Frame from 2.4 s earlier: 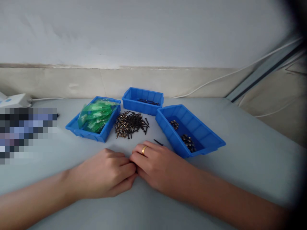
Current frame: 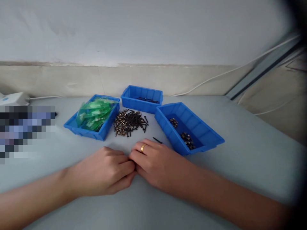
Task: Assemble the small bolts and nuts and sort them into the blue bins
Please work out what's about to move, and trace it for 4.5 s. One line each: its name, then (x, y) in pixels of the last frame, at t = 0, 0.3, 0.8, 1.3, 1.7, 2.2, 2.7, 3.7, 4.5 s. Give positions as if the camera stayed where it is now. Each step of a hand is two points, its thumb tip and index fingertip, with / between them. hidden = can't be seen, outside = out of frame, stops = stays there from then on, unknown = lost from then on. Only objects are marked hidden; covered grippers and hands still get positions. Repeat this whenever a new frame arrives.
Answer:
left hand: (137, 171)/(131, 175) (136, 171)/(130, 176) (136, 172)/(129, 177) (136, 172)/(128, 177) (136, 171)/(128, 177) (135, 171)/(128, 177) (136, 171)/(127, 178) (129, 162)/(131, 163) (127, 162)/(130, 163)
right hand: (136, 165)/(136, 168) (136, 165)/(136, 167) (135, 164)/(136, 167) (135, 164)/(136, 167) (134, 163)/(136, 167) (135, 164)/(136, 167) (140, 158)/(137, 165) (137, 144)/(134, 150) (137, 147)/(131, 150)

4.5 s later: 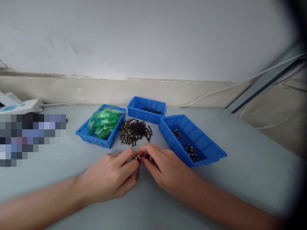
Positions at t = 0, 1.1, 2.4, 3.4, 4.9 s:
right hand: (143, 157)/(137, 159) (141, 159)/(141, 159) (139, 159)/(146, 171) (139, 162)/(137, 162) (181, 118)/(175, 118)

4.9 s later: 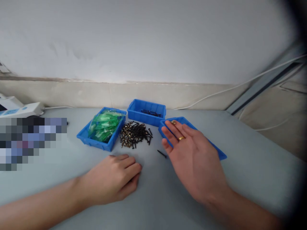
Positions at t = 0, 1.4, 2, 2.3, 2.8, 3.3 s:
blue bin of shiny metal fasteners: (191, 142) (178, 145) (174, 144) stops
thin black bolt: (162, 154) (148, 151) (146, 144) stops
left hand: (137, 175)/(135, 180) (108, 159)/(123, 144) (138, 215)/(129, 219) (131, 215)/(119, 223) (125, 214)/(119, 223) (126, 218)/(116, 224)
right hand: (181, 122)/(175, 121) (161, 156)/(150, 141) (154, 179)/(136, 171) (142, 185)/(127, 170) (126, 177)/(121, 157) (125, 176)/(121, 156)

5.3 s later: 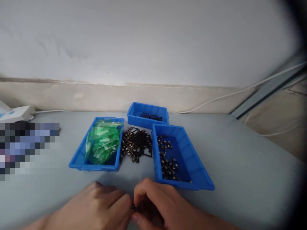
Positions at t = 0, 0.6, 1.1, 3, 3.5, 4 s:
left hand: (130, 212)/(125, 224) (129, 202)/(125, 221) (133, 214)/(124, 222) (123, 202)/(120, 227) (132, 210)/(125, 222) (130, 207)/(132, 214)
right hand: (142, 214)/(137, 210) (141, 216)/(138, 212) (132, 217)/(144, 217) (144, 212)/(138, 213) unknown

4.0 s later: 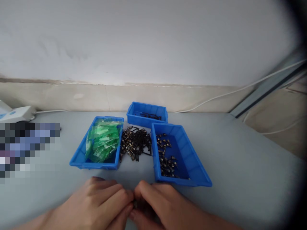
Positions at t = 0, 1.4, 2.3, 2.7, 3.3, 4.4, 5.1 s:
small bolt with shiny nut: (135, 204) (132, 206) (131, 207) stops
left hand: (129, 203)/(132, 211) (130, 200)/(127, 217) (125, 201)/(124, 220) (127, 200)/(125, 219) stops

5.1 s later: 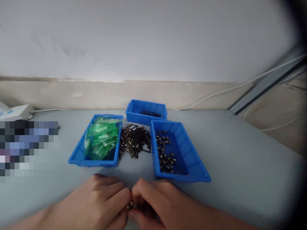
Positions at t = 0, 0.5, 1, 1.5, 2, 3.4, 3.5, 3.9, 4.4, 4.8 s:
left hand: (128, 197)/(126, 213) (129, 201)/(125, 215) (131, 200)/(126, 214) (132, 202)/(126, 212) (133, 205)/(125, 215) stops

